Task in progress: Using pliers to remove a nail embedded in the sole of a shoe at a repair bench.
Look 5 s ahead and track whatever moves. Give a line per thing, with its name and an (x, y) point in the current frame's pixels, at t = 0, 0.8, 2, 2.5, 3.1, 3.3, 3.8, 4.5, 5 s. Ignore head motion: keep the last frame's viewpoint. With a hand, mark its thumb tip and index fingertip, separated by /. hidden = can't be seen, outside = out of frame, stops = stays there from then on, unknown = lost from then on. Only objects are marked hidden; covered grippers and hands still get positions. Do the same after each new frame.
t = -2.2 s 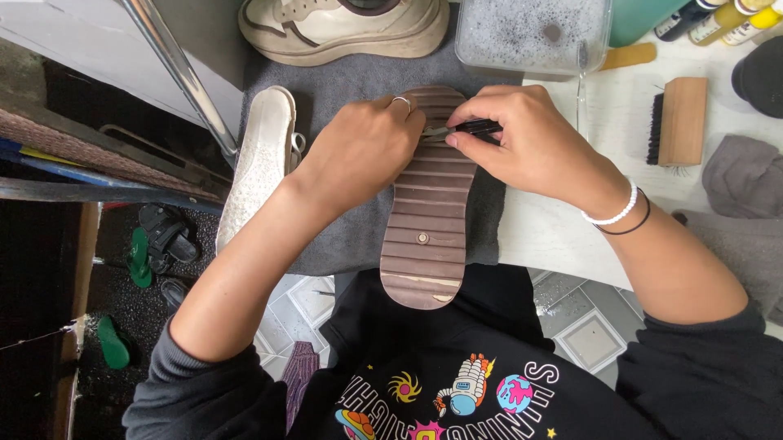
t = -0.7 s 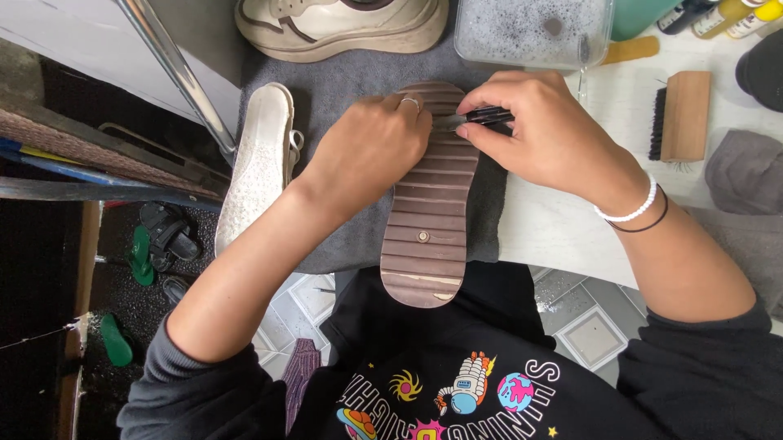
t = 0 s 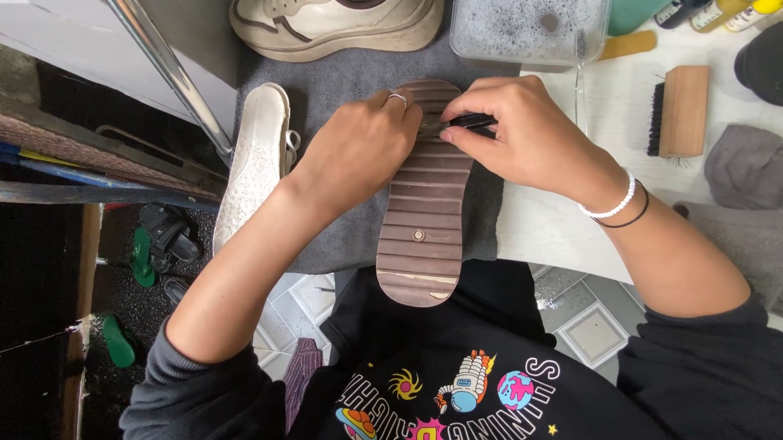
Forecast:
black-handled metal snips: (456, 123) (464, 116) (456, 124) (454, 123) (457, 120) (457, 122) (452, 124) (465, 105) (463, 113)
right hand: (442, 134)/(441, 130) (452, 124)/(448, 119) (440, 133)/(439, 129) (438, 131)/(439, 126) (442, 130)/(446, 124) (443, 133)/(445, 125) (438, 133)/(437, 128) (450, 111)/(452, 104) (454, 125)/(459, 111)

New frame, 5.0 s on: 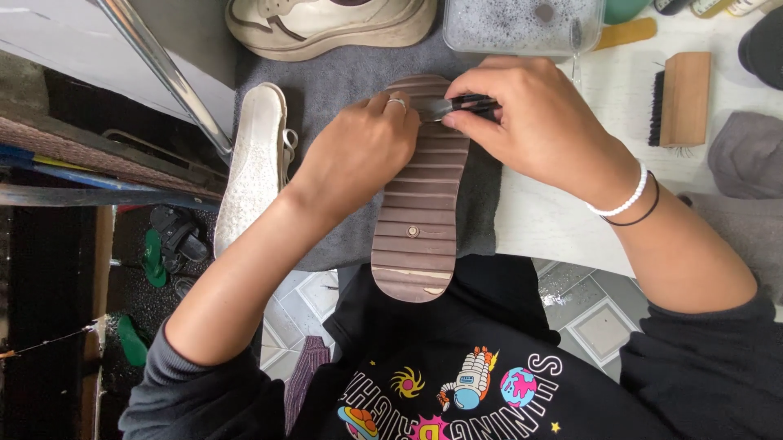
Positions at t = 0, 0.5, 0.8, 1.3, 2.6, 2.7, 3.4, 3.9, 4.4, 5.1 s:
sneaker with brown ridged sole: (418, 188) (416, 187) (416, 187) (419, 188) (416, 188) (414, 188) (420, 187) (424, 188) (433, 196) (411, 205)
black-handled metal snips: (455, 105) (447, 113) (446, 113) (452, 103) (442, 106) (444, 93) (487, 46) (482, 53) (498, 36) (471, 115)
left hand: (377, 124)/(389, 140) (369, 126)/(386, 134) (369, 125)/(387, 131) (368, 129)/(386, 141) (368, 124)/(382, 128) (374, 125)/(380, 131) (422, 160)/(370, 107) (420, 152)/(416, 140) (419, 164)/(414, 129) (384, 188)/(374, 134)
right hand: (446, 118)/(451, 104) (433, 125)/(435, 120) (430, 125)/(431, 123) (441, 116)/(443, 107) (430, 114)/(433, 106) (436, 104)/(439, 94) (476, 53)/(480, 44) (471, 70)/(478, 41) (483, 55)/(489, 18) (475, 128)/(479, 113)

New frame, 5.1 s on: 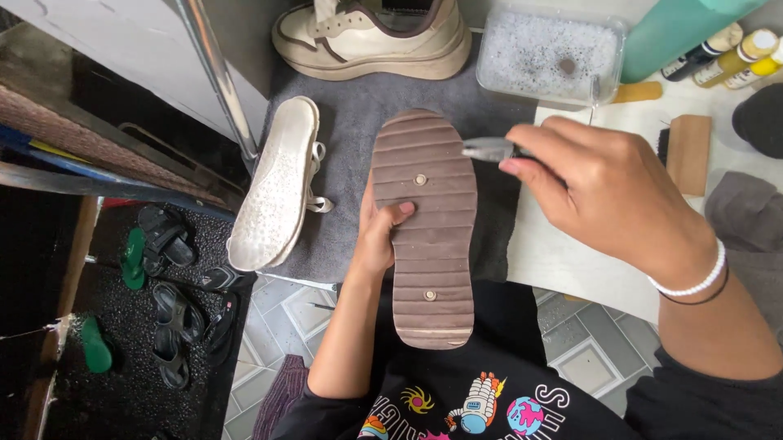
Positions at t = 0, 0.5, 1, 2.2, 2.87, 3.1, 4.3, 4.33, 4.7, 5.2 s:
sneaker with brown ridged sole: (428, 229) (439, 229) (443, 225) (480, 136) stops
black-handled metal snips: (508, 150) (513, 195) (553, 216) (564, 114) (562, 119) stops
left hand: (406, 209)/(399, 158) (422, 211)/(404, 153) (419, 190)/(424, 122) (463, 125)/(447, 20) (460, 138)/(450, 22) (460, 136)/(449, 23) (461, 134)/(448, 29) stops
right hand: (510, 163)/(515, 150) (516, 209)/(518, 191) (554, 222)/(564, 195) (564, 120)/(579, 100) (561, 131)/(573, 104) (559, 130)/(573, 102) (560, 129)/(573, 106) (559, 131)/(571, 106) stops

